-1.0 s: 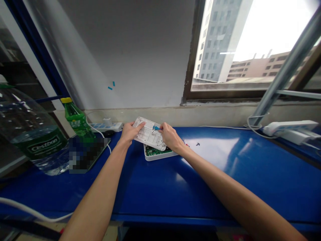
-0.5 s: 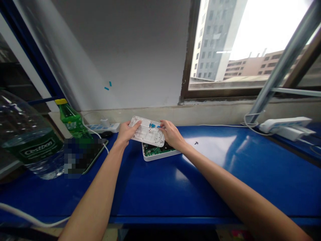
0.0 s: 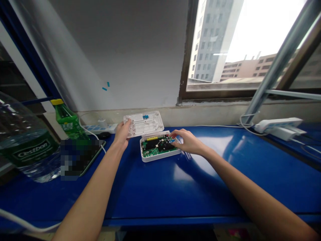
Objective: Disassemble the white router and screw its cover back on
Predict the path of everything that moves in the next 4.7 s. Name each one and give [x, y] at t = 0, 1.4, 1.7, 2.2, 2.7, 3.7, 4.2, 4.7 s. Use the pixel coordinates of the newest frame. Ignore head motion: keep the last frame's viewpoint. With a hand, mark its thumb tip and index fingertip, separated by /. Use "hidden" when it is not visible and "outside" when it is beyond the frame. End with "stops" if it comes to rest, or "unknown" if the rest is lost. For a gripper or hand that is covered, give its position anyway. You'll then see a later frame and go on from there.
white router cover: [143, 124] [208, 137] [204, 137] [206, 138] [208, 135] [216, 137] stops
left hand: [132, 119]/[133, 119] [176, 149]/[174, 138] [176, 149]/[174, 138] [175, 152]/[170, 136] [175, 152]/[171, 138] stops
right hand: [173, 141]/[170, 136] [217, 133]/[222, 135] [214, 137]/[216, 134] [217, 135]/[219, 129] [204, 152]/[199, 151] [196, 148]/[192, 149] [194, 135]/[187, 135] [196, 139]/[188, 140]

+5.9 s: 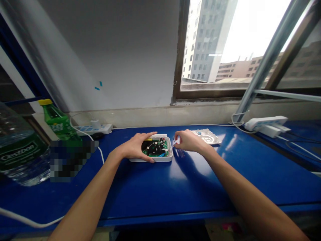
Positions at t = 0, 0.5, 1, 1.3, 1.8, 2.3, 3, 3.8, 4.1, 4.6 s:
white router base shell: [152, 150] [154, 145] [152, 141] [153, 141] [155, 143] [155, 145] stops
green circuit board: [154, 147] [155, 143] [153, 139] [154, 139] [155, 141] stops
purple-handled screwdriver: [179, 149] [180, 140] [177, 139] [176, 140] [179, 142] [178, 143] [177, 139] [179, 141] [179, 142] [183, 142]
left hand: [154, 163]/[157, 132] [160, 158]/[158, 132] [151, 156]/[151, 127] [152, 155]/[152, 127] [154, 156]/[152, 129] [154, 158]/[154, 132] [153, 158]/[153, 133] [153, 158]/[153, 133] [153, 153]/[154, 134] [152, 152]/[153, 136]
right hand: [176, 145]/[175, 141] [176, 135]/[172, 135] [179, 139]/[177, 141] [178, 142]/[174, 145] [179, 144]/[175, 146] [179, 145]/[177, 148] [178, 140]/[175, 143] unknown

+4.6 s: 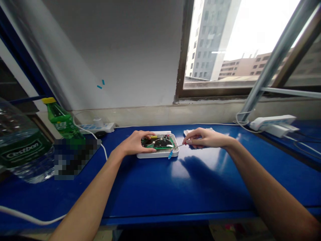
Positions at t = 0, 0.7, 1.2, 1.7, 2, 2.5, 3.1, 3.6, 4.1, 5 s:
white router base shell: [158, 147] [158, 147] [157, 147] [157, 148] [157, 149] [156, 152] [157, 155] stops
green circuit board: [158, 142] [159, 142] [158, 143] [158, 143] [158, 146] [157, 148] [157, 140] [157, 137] [156, 131] [155, 146]
purple-handled screwdriver: [188, 141] [182, 145] [182, 152] stops
left hand: [156, 151]/[156, 135] [156, 151]/[156, 134] [156, 152]/[155, 134] [156, 152]/[156, 134] [156, 154]/[157, 133] [151, 133]/[155, 131] [152, 133]/[150, 130] [150, 133]/[147, 128] [144, 129]/[147, 125] [149, 136]/[149, 128]
right hand: [188, 143]/[185, 146] [181, 143]/[180, 145] [167, 137]/[166, 138] [167, 137]/[167, 139] [168, 135]/[167, 137] [165, 137]/[165, 133] [168, 134]/[169, 127] [167, 141]/[164, 138] [167, 139]/[165, 137] [174, 141]/[163, 136]

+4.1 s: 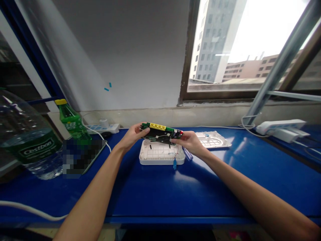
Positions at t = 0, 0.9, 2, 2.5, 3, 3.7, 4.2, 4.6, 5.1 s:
green circuit board: [161, 133] [159, 147] [160, 140] [160, 142] [160, 145] [161, 146] [162, 148] stops
left hand: [149, 131]/[152, 126] [154, 138]/[153, 130] [155, 131]/[155, 130] [156, 134]/[155, 134] [158, 137]/[157, 137] [157, 139]/[156, 138] [149, 133]/[148, 133] [149, 135]/[148, 137] [152, 141]/[151, 138]
right hand: [172, 141]/[170, 139] [179, 143]/[167, 138] [171, 137]/[172, 136] [172, 141]/[171, 140] [171, 143]/[171, 145] [171, 140]/[172, 140] stops

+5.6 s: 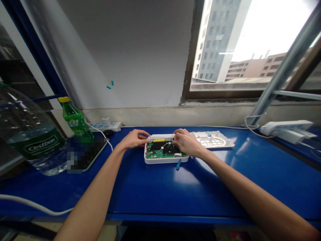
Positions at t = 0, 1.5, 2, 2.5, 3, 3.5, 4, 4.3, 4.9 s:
left hand: [153, 142]/[152, 138] [149, 149]/[152, 138] [150, 148]/[154, 137] [149, 149]/[156, 137] [155, 148]/[157, 135] [160, 157]/[161, 136] [160, 156]/[160, 134] [162, 156]/[162, 135] [161, 159]/[163, 132]
right hand: [174, 140]/[176, 143] [174, 141]/[174, 141] [175, 141]/[175, 138] [175, 141]/[173, 136] [175, 141]/[174, 136] [187, 139]/[186, 138] [187, 137]/[187, 137] [192, 135]/[194, 134] [187, 135]/[192, 137]

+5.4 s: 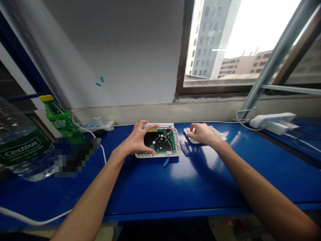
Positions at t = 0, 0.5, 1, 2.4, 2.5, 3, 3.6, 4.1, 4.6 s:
white router cover: [206, 135] [206, 135] [204, 133] [170, 130] [168, 127] [158, 122] [139, 124] [136, 127] [143, 125]
white router base shell: [158, 142] [160, 149] [159, 149] [158, 152] stops
green circuit board: [159, 141] [160, 147] [159, 147] [156, 149] stops
left hand: [156, 154]/[158, 126] [156, 157]/[158, 131] [156, 157]/[155, 133] [159, 129]/[154, 120] [154, 128]/[151, 119] [138, 113]/[145, 111] [138, 123]/[139, 121] [136, 122]/[137, 119] [146, 123]/[141, 114]
right hand: [188, 134]/[191, 133] [188, 136]/[193, 137] [184, 133]/[190, 135] [159, 142]/[153, 140] [162, 140]/[155, 135] [177, 123]/[177, 120] [170, 156]/[166, 148] [167, 142]/[167, 144] [171, 132]/[171, 134]

